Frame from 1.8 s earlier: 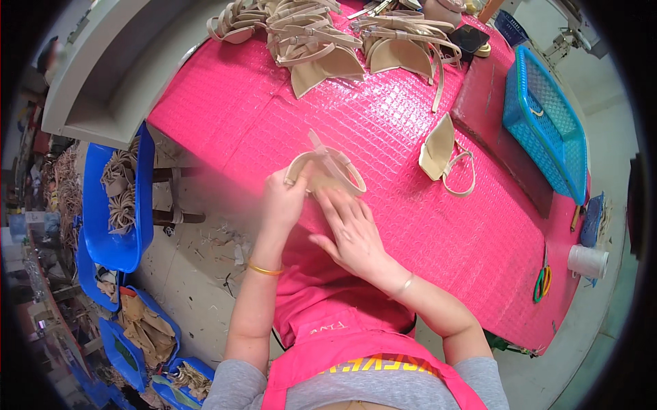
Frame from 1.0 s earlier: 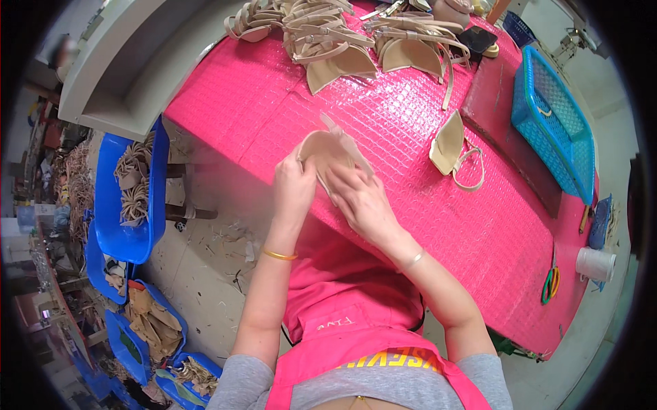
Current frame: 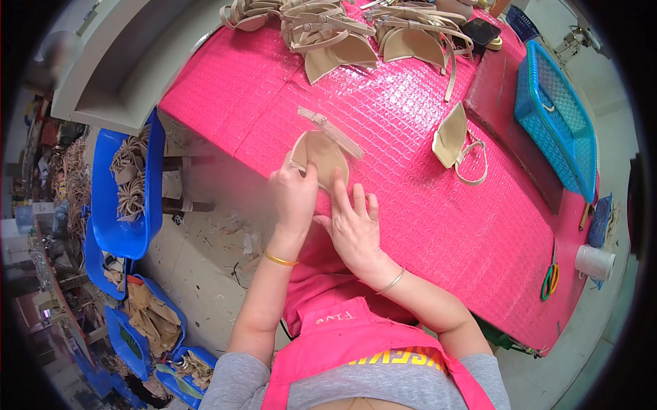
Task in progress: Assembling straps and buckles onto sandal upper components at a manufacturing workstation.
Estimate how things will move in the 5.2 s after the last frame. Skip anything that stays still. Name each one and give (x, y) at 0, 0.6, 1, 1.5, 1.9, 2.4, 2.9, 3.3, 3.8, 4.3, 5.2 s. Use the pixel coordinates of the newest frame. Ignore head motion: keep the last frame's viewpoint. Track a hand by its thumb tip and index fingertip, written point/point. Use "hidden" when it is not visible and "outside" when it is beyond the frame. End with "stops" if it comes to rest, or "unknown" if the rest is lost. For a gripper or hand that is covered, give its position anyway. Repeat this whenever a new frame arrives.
beige sandal upper with strap: (322, 157) (357, 173) (380, 147) (346, 59) (351, 64) stops
beige sandal upper with strap: (452, 138) (451, 138) (352, 113) (330, 49) hidden hidden hidden hidden hidden hidden hidden
stack of beige sandal uppers: (416, 34) (416, 34) (416, 34) (416, 34) (403, 38) (457, 122) stops
beige sandal upper with strap: hidden hidden hidden hidden hidden hidden (448, 158) (391, 215) (364, 184) (363, 185) (370, 166)
left hand: (311, 160)/(306, 166) (353, 154)/(351, 142) (378, 139)/(372, 122) (319, 139)/(325, 153) (422, 204)/(418, 200) (428, 186)/(432, 173) (445, 119)/(453, 104) (389, 182)/(389, 180) (371, 144)/(372, 140) (373, 152)/(377, 140) (388, 165)/(393, 171)
right hand: (324, 217)/(338, 186) (469, 130)/(479, 119) (438, 127)/(451, 94) (373, 63)/(368, 32) (403, 47)/outside (459, 118)/(469, 77) (469, 164)/(476, 162) (452, 238)/(447, 226) (411, 213)/(409, 203) (384, 153)/(376, 155) (391, 181)/(387, 177)

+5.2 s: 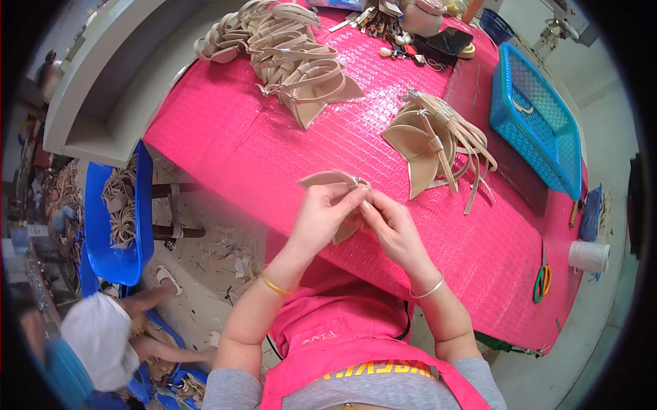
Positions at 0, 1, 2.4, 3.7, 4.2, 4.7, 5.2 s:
beige sandal upper with strap: (339, 193) (334, 190) (316, 187) (320, 119) (302, 132) stops
beige sandal upper with strap: (418, 150) (418, 150) (418, 150) (416, 150) (337, 218) (316, 220) (308, 227)
left hand: (357, 190)/(362, 195) (359, 198)/(372, 193) (337, 208)/(332, 176) (313, 97)/(305, 112) (330, 176)/(326, 168) (312, 199)/(314, 185) (309, 203)/(313, 187)
right hand: (360, 206)/(356, 202) (375, 239)/(370, 231) (355, 208)/(353, 215) (433, 134)/(438, 123) (404, 223)/(396, 209) (366, 244)/(351, 233) (334, 210)/(325, 213)

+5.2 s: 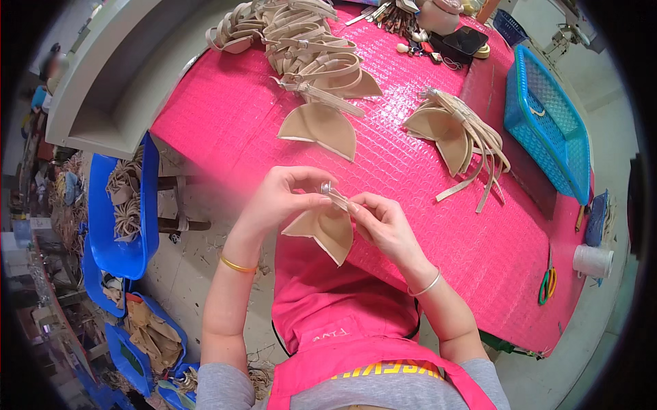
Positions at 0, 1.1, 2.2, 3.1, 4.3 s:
beige sandal upper with strap: (324, 224) (342, 230) (363, 195) (368, 199) (368, 193)
left hand: (327, 200)/(331, 182) (361, 213)/(367, 194) (383, 201)/(397, 197) (386, 215)/(403, 217) (377, 217)/(380, 170)
right hand: (351, 207)/(342, 210) (362, 193)/(353, 198) (395, 245)/(392, 237) (405, 196)/(401, 198) (405, 206)/(401, 211)

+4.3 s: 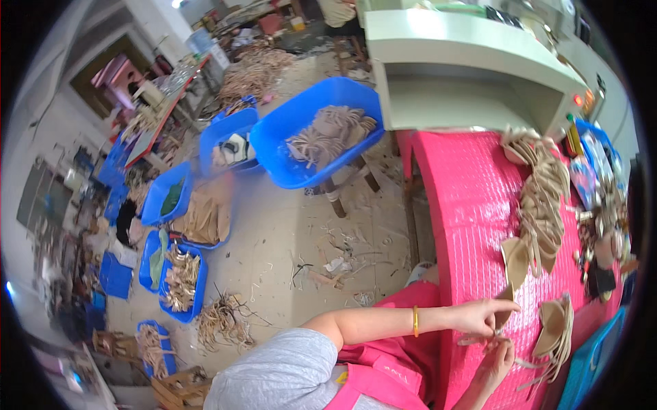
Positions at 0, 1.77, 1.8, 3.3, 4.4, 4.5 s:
beige sandal upper with strap: (502, 316) (521, 263) (523, 262) (541, 254) stops
beige sandal upper with strap: (550, 328) (550, 328) (550, 328) (489, 302) (495, 297) (492, 309)
left hand: (489, 333)/(514, 310) (520, 246)/(522, 222) (519, 240)/(522, 216) (505, 276)/(508, 277) (517, 281)/(524, 272) (513, 302)/(521, 295)
right hand: (504, 341)/(499, 342) (514, 278)/(527, 276) (510, 279)/(527, 277) (481, 395)/(489, 377) (509, 304)/(506, 301) (513, 302)/(510, 298)

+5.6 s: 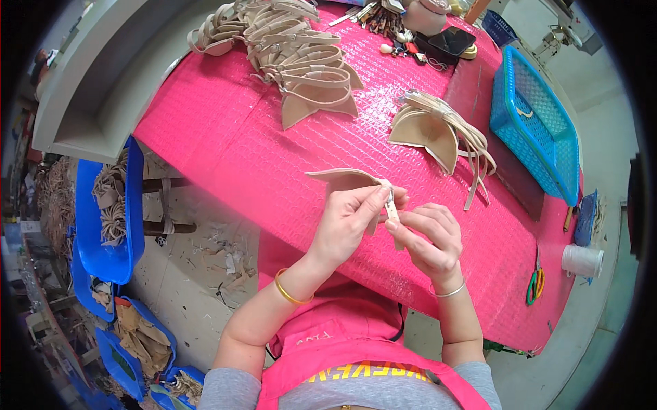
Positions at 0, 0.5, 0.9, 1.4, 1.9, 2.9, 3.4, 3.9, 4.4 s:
beige sandal upper with strap: (353, 181) (336, 183) (338, 189) (340, 186) (358, 187) (343, 179) (324, 117) (305, 124) (305, 124)
beige sandal upper with strap: (426, 133) (426, 133) (426, 133) (426, 133) (426, 133) (426, 133) (435, 132) (380, 261) (353, 230)
left hand: (382, 190)/(399, 193) (366, 189)/(384, 186) (361, 196)/(382, 193) (369, 217)/(380, 199) (373, 220)/(382, 203) (340, 165)/(332, 139) (320, 123)/(301, 112) (365, 211)/(370, 213) (335, 192)/(338, 179)
right hand: (398, 235)/(390, 222) (377, 242)/(370, 230) (391, 208)/(389, 196) (387, 215)/(378, 199) (388, 220)/(396, 232) (340, 118)/(332, 117) (452, 126)/(455, 119) (406, 238)/(398, 226) (432, 293)/(425, 279)

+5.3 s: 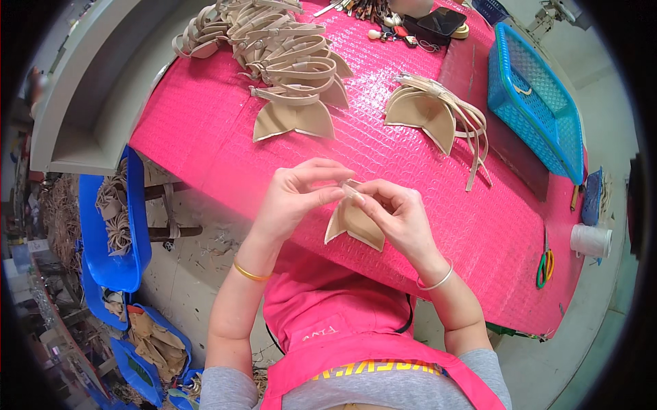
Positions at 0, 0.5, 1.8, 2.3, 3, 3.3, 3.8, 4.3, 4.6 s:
beige sandal upper with strap: (354, 218) (352, 219) (356, 213) (387, 202) (366, 193) (356, 191) stops
left hand: (340, 194)/(348, 173) (348, 192)/(352, 170) (360, 196)/(365, 125) (386, 206)/(386, 206) (391, 210)/(409, 197) (379, 198)/(395, 188) (378, 203)/(390, 192) (378, 205)/(394, 203) (375, 200)/(393, 201)
right hand: (360, 197)/(354, 192) (364, 198)/(357, 193) (373, 199)/(363, 194) (395, 217)/(393, 200) (409, 229)/(411, 210) (395, 244)/(390, 231) (384, 249)/(379, 239) (402, 188)/(404, 192) (395, 202)/(396, 195)

